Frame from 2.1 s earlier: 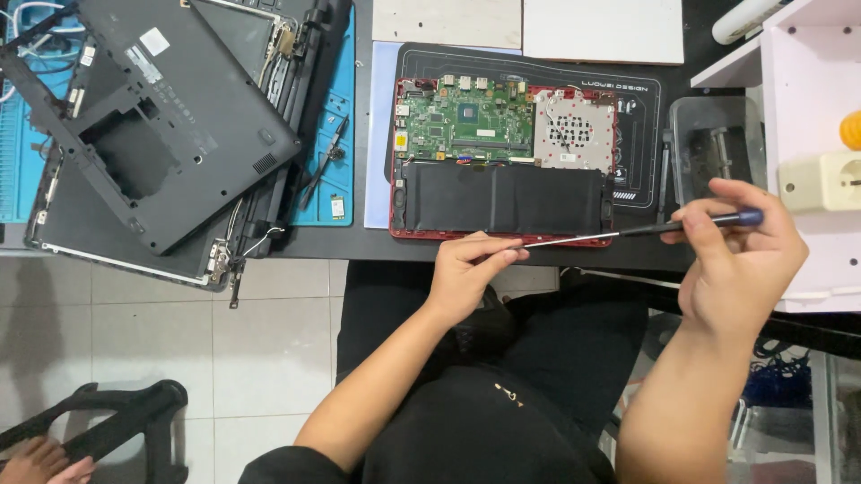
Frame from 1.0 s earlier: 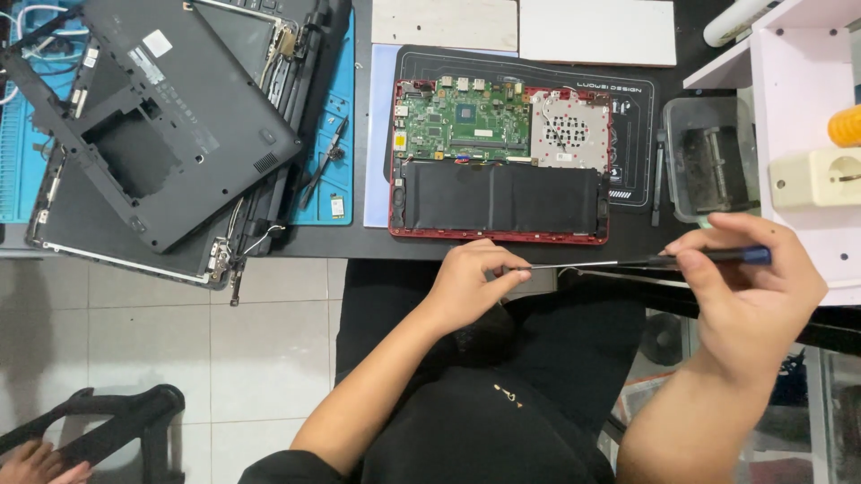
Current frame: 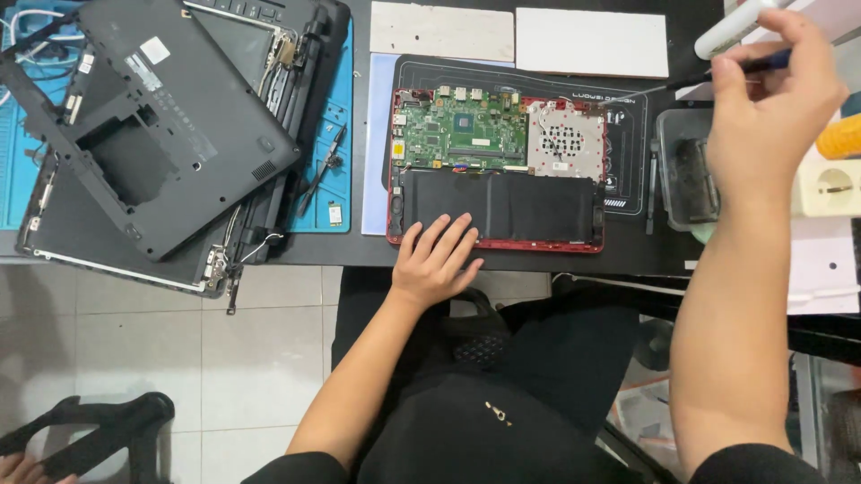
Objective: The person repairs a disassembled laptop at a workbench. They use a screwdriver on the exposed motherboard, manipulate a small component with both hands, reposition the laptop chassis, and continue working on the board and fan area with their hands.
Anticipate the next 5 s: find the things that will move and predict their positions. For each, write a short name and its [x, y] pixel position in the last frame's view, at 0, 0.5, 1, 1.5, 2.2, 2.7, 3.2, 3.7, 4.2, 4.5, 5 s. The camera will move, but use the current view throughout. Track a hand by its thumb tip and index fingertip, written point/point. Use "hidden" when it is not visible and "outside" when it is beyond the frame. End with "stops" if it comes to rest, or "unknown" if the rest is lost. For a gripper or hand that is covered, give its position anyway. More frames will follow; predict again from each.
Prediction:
long screwdriver with black and blue handle: [706, 75] [664, 74] [662, 69] [659, 61] [656, 64] [651, 67] [645, 63] [639, 76] [612, 114] stops
left hand: [477, 256]/[471, 230] [478, 254]/[472, 227] [477, 252]/[472, 228] [477, 253]/[474, 227] [477, 252]/[474, 226] [477, 252]/[474, 226] [477, 253]/[473, 227] [457, 196]/[463, 176] [416, 102]/[422, 91] [415, 101]/[423, 96] [413, 108]/[423, 100]
right hand: [730, 80]/[759, 39] [696, 69]/[708, 23] [688, 49]/[707, 29] [699, 45]/[694, 28] [668, 47]/[675, 35] [650, 55]/[677, 28] [660, 44]/[669, 39] [653, 96]/[659, 90] [637, 139]/[640, 132] stops

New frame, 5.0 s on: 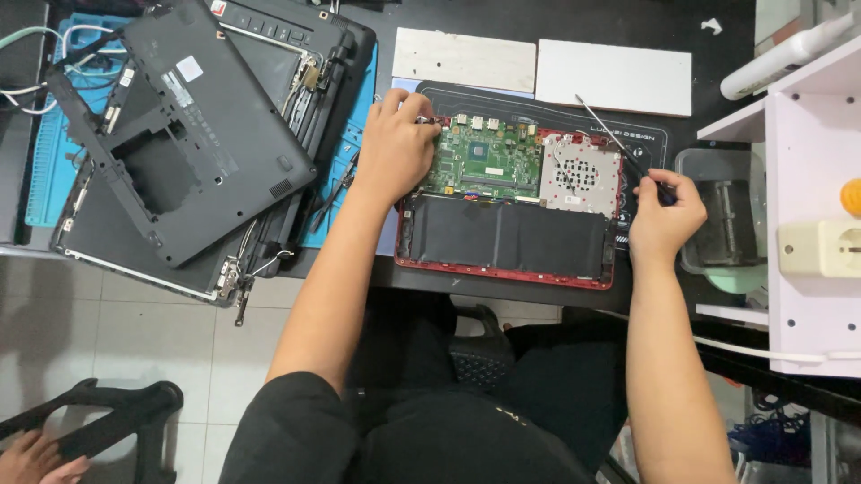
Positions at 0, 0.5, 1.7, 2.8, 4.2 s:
left hand: [427, 139]/[438, 132] [437, 167]/[430, 135] [455, 188]/[429, 137] [472, 179]/[430, 143] [469, 204]/[447, 147]

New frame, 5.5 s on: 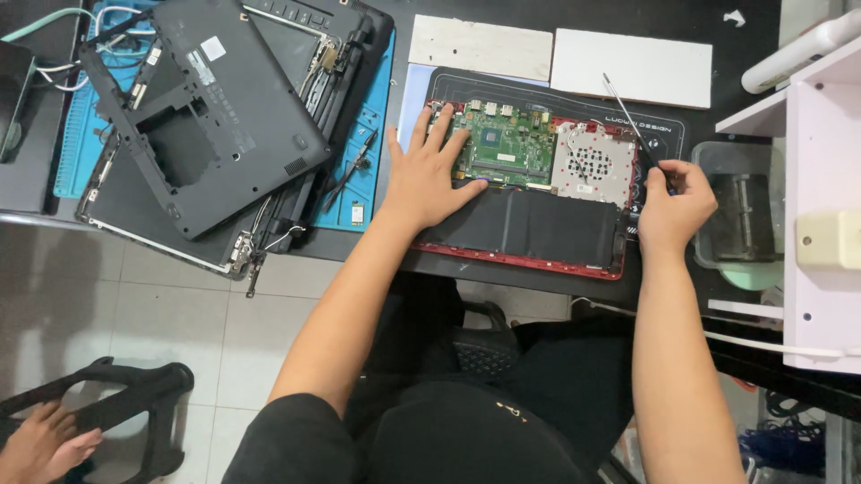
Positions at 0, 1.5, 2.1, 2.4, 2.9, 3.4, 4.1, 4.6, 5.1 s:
left hand: [482, 186]/[462, 132] [449, 104]/[445, 88] [438, 107]/[436, 94] [458, 99]/[453, 85] [463, 110]/[459, 104] [469, 151]/[461, 113] [461, 155]/[445, 109] [462, 164]/[440, 115] [460, 174]/[430, 116]
right hand: [655, 171]/[660, 166] [650, 171]/[656, 167] [650, 169]/[656, 166] [650, 171]/[657, 167] [649, 169]/[656, 166] [652, 175]/[659, 169] [646, 190]/[650, 185] [635, 189]/[638, 176] [616, 146]/[616, 137]

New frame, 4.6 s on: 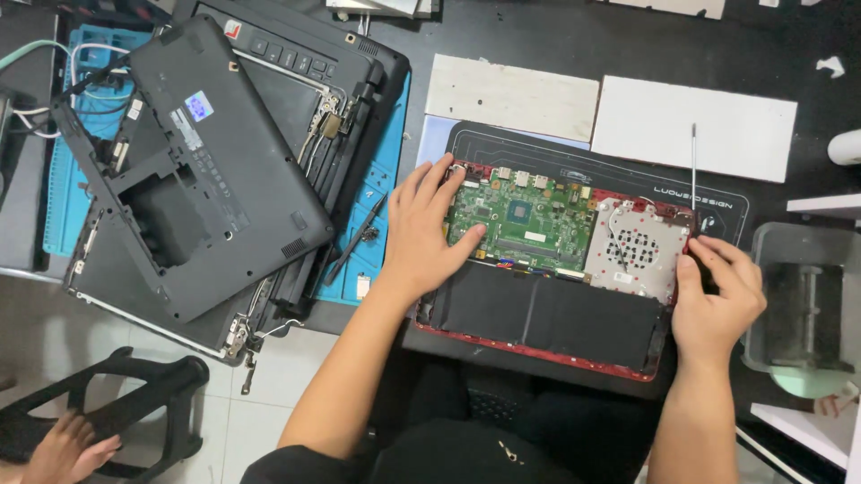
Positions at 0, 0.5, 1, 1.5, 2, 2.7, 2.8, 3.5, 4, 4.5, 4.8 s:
left hand: [480, 231]/[459, 171] [477, 242]/[447, 171] [478, 245]/[453, 175] [480, 252]/[453, 177] [478, 253]/[452, 178] [481, 253]/[456, 178] [480, 252]/[454, 177] [481, 244]/[460, 174] [474, 195]/[479, 180] stops
right hand: [685, 262]/[692, 250] [672, 232]/[674, 221] [487, 174]/[504, 170] [478, 170]/[488, 169] [473, 165]/[502, 151] [486, 171]/[487, 166] [501, 180]/[488, 172] [497, 178]/[487, 174] [503, 174]/[489, 173] [502, 196]/[484, 171] [497, 187]/[485, 171]

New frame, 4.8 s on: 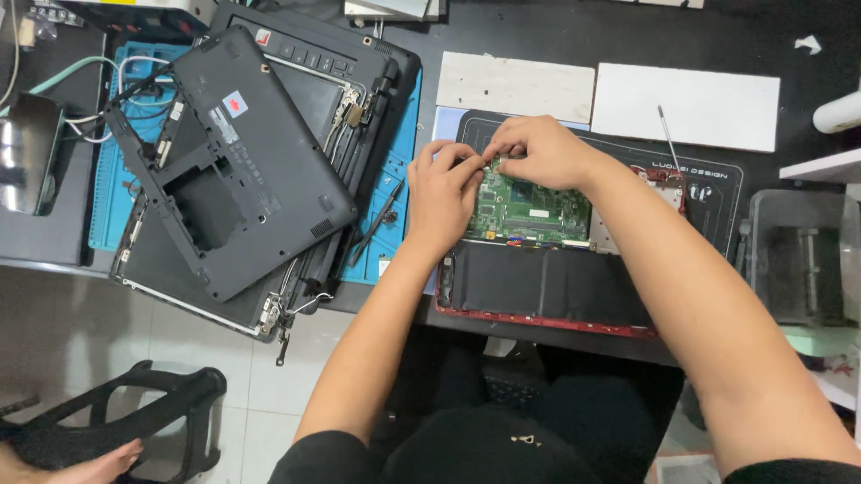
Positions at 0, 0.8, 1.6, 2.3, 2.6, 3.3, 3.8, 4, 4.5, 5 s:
left hand: [480, 177]/[484, 161] [478, 179]/[476, 168] [485, 174]/[486, 163] [483, 175]/[484, 167] [485, 175]/[484, 163] [484, 177]/[486, 163] [469, 208]/[463, 185] [490, 300]/[480, 257] [503, 324]/[493, 260] [504, 327]/[490, 262]
right hand: [501, 173]/[489, 159] [484, 162]/[493, 154] [497, 162]/[484, 147] [500, 157]/[491, 160] [499, 155]/[492, 159] [496, 156]/[490, 159] [504, 158]/[491, 154] [497, 159]/[488, 152] [495, 160]/[486, 153] [484, 154]/[485, 147]

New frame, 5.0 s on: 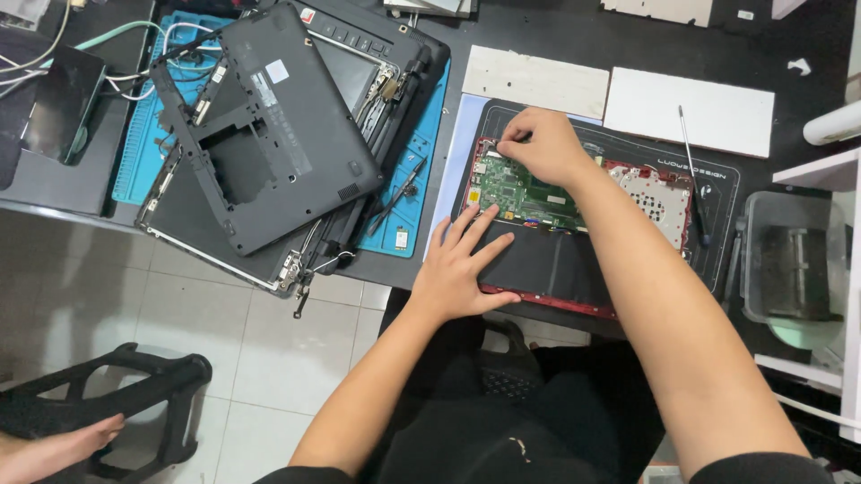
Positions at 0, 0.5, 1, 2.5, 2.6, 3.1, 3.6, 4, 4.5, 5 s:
left hand: [518, 301]/[508, 239] [516, 302]/[508, 239] [512, 305]/[507, 240] [403, 214]/[407, 201] [404, 212]/[404, 199] [405, 201]/[403, 191] [402, 209]/[407, 187] [395, 201]/[393, 182] [400, 208]/[394, 196] [411, 221]/[403, 209]
right hand: [502, 148]/[503, 142] [507, 149]/[499, 148] [504, 170]/[496, 144] [658, 327]/[672, 313] stops

